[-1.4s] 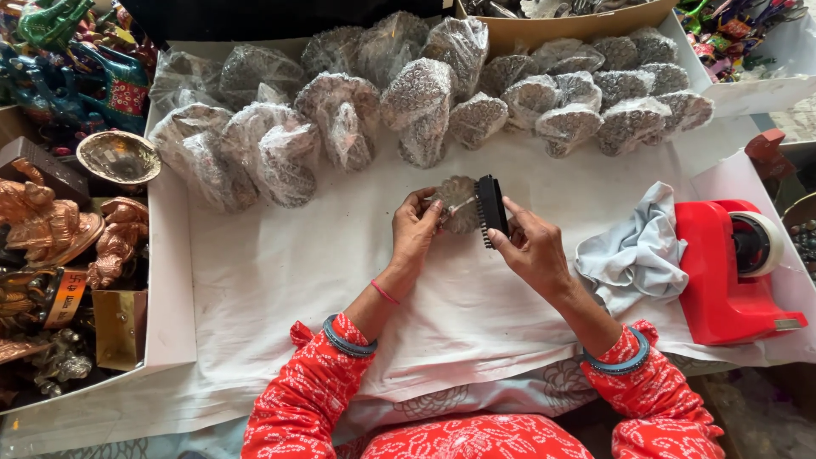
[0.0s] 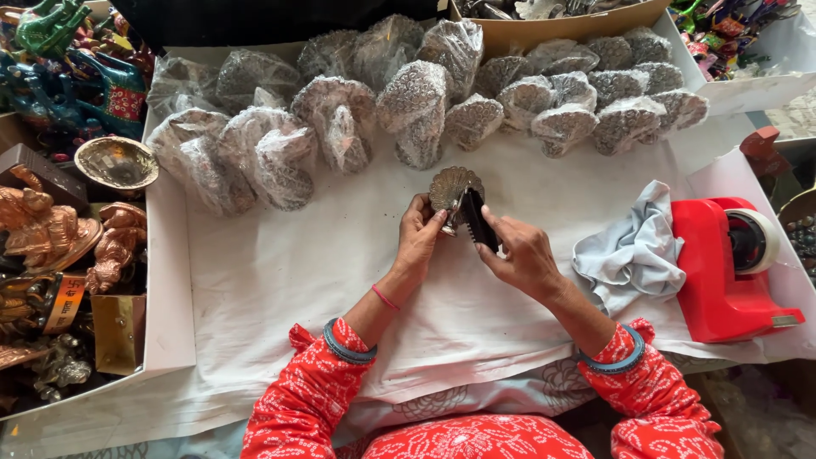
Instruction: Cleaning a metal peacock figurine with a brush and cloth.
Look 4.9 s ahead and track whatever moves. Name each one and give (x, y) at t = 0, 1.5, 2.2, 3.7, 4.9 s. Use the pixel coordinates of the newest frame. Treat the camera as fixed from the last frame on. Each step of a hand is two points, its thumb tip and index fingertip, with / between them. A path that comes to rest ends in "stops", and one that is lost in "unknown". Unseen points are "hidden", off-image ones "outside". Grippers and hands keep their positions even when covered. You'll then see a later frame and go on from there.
metal peacock figurine: (454, 195) (461, 193) (472, 221) (467, 221) (455, 193)
black brush: (478, 219) (490, 217) (511, 210) (515, 204) (498, 215)
left hand: (442, 208)/(443, 199) (452, 212)/(450, 192) (449, 208)/(459, 203) (441, 199)/(454, 197) (454, 215)/(450, 194)
right hand: (481, 247)/(481, 205) (499, 238)/(499, 201) (532, 220)/(528, 194) (535, 217)/(529, 194) (506, 237)/(512, 209)

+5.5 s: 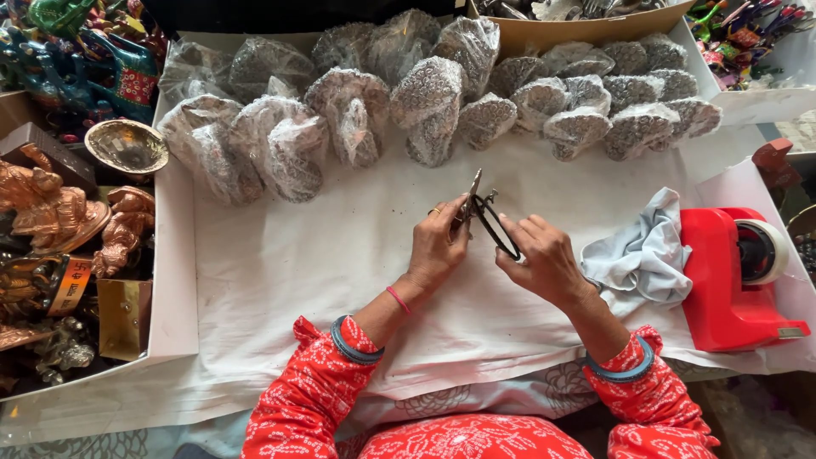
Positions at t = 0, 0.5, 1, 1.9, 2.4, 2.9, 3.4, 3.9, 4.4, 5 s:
metal peacock figurine: (471, 199) (455, 199) (465, 201) (469, 192) (475, 199) (470, 192) (448, 179) (447, 219) (455, 233) (456, 233)
black brush: (496, 227) (484, 233) (477, 228) (487, 222) (504, 231) (508, 226) (478, 244) (504, 225) (507, 230) (516, 212)
left hand: (468, 221)/(468, 192) (447, 200)/(445, 218) (447, 198)/(453, 211) (448, 198)/(459, 192) (453, 203)/(458, 201) (449, 201)/(454, 198) (430, 192)/(436, 188) (427, 199)/(439, 197) (444, 210)/(451, 214) (439, 213)/(449, 216)
right hand: (502, 247)/(503, 213) (501, 255)/(489, 223) (501, 243)/(484, 218) (509, 235)/(502, 211) (509, 232)/(504, 217) (513, 232)/(506, 214) (486, 262)/(486, 234) (512, 231)/(510, 214) (513, 246)/(513, 215) (514, 229)/(523, 202)

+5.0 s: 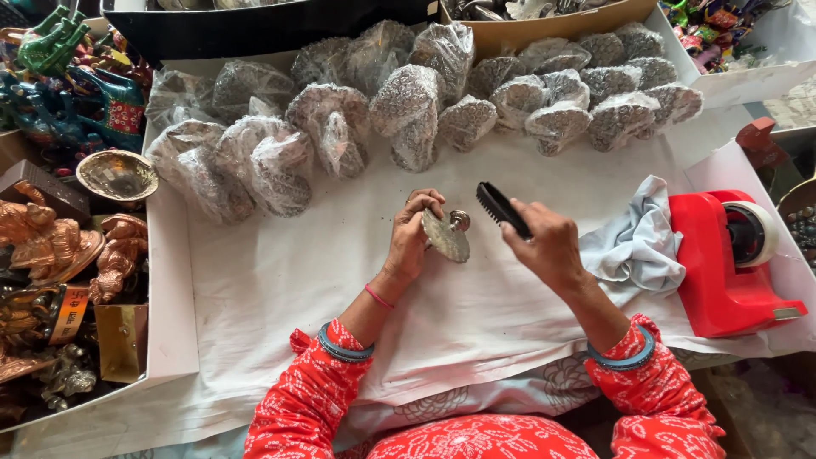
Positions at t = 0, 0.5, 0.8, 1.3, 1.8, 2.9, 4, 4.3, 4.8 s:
black brush: (504, 210) (452, 245) (461, 237) (450, 242) (479, 234) (468, 226) (450, 253) (481, 239) (454, 256)
left hand: (429, 217)/(439, 218) (431, 211)/(440, 213) (431, 211)/(441, 211) (431, 209)/(439, 195) (426, 203)/(431, 193) (428, 199)/(434, 195) stops
right hand: (503, 227)/(510, 200) (463, 268)/(461, 236) (468, 255)/(472, 223) (458, 269)/(462, 235) (481, 253)/(485, 230) (470, 250)/(479, 221) (460, 278)/(460, 242) (494, 255)/(496, 231) (477, 268)/(474, 247)

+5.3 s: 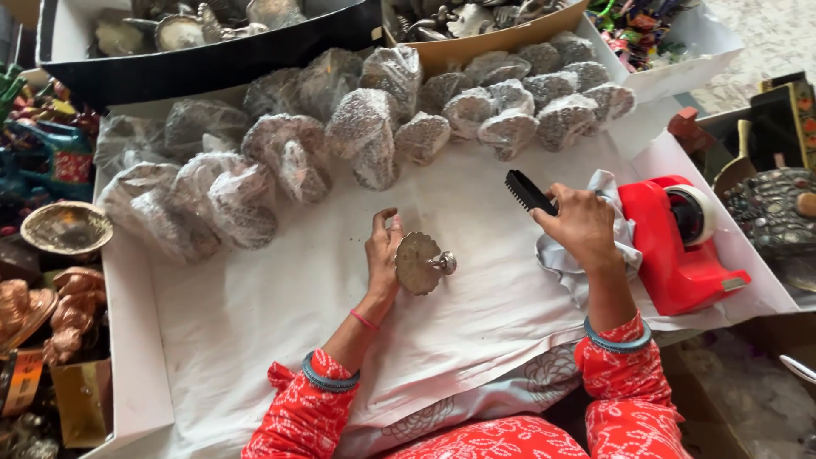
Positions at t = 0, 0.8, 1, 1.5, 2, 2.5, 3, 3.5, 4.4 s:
metal peacock figurine: (421, 263) (416, 263) (416, 264) (418, 263) (420, 263) (423, 263) (444, 261) (469, 260) (422, 204)
black brush: (529, 195) (539, 222) (497, 231) (612, 254) (624, 254) stops
pale blue-grey cloth: (593, 242) (562, 205) (493, 204) (506, 230) (506, 230) (489, 221) (382, 242) (448, 214) (453, 174)
left hand: (398, 217)/(397, 213) (397, 217)/(396, 211) (396, 218)/(396, 213) (398, 217)/(397, 212) (400, 216)/(401, 212) (398, 220)/(397, 213) (412, 241)/(412, 229) (438, 233)/(452, 224) (416, 221)/(410, 221)
right hand: (534, 210)/(550, 198) (547, 239)/(567, 230) (507, 248)/(523, 233) (608, 267)/(631, 266) (620, 268)/(646, 254) (501, 247)/(492, 215) (397, 283)/(392, 240) (468, 186)/(449, 191) (470, 185)/(466, 168)

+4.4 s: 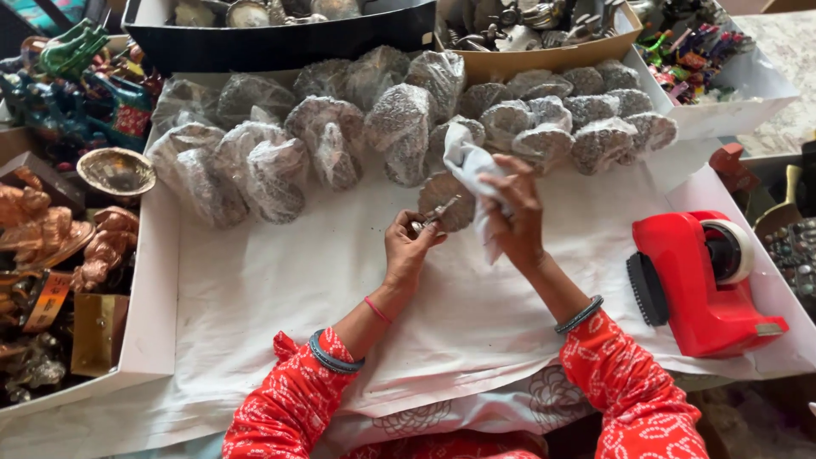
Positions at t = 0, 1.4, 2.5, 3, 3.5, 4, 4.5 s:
metal peacock figurine: (444, 207) (422, 211) (427, 235) (424, 220) (431, 240) (421, 213) (426, 223)
pale blue-grey cloth: (477, 179) (451, 196) (452, 222) (456, 222) (448, 228) (442, 237) (445, 201)
left hand: (435, 222)/(429, 221) (419, 214)/(427, 204) (400, 214)/(440, 233) (398, 204)/(435, 215) (409, 202)/(439, 228) (391, 201)/(423, 205) (396, 205)/(434, 203)
right hand: (491, 191)/(489, 172) (454, 236)/(445, 208) (472, 243)/(449, 211) (474, 242)/(451, 210) (473, 255)/(443, 213) (455, 266)/(433, 237) (461, 228)/(445, 198)

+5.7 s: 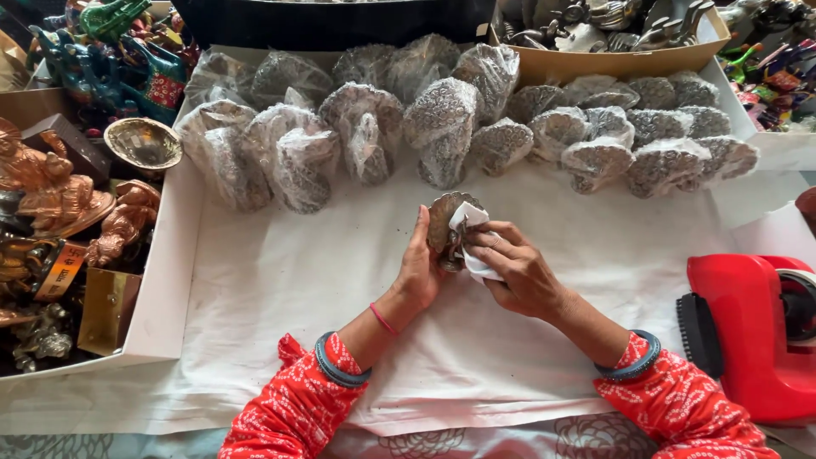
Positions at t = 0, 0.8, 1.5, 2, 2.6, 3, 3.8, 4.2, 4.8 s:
metal peacock figurine: (450, 226) (467, 216) (464, 274) (455, 230) (465, 260) (459, 219) (494, 236) (506, 248) (470, 228)
pale blue-grey cloth: (474, 240) (471, 247) (487, 269) (500, 243) (484, 236) (502, 253) (510, 276) (510, 293) (504, 261)
left hand: (421, 209)/(461, 208) (441, 220)/(481, 220) (450, 227)/(487, 238) (421, 215)/(469, 222) (448, 224)/(490, 223) (443, 220)/(471, 211) (495, 261)/(483, 212) (498, 271)/(504, 225) (454, 226)/(479, 220)
right hand: (483, 269)/(468, 245) (462, 286)/(461, 259) (485, 283)/(481, 249) (519, 263)/(500, 233) (490, 279)/(477, 256) (510, 265)/(506, 243) (499, 257)/(512, 241) (509, 258)/(516, 246) (498, 247)/(513, 223)

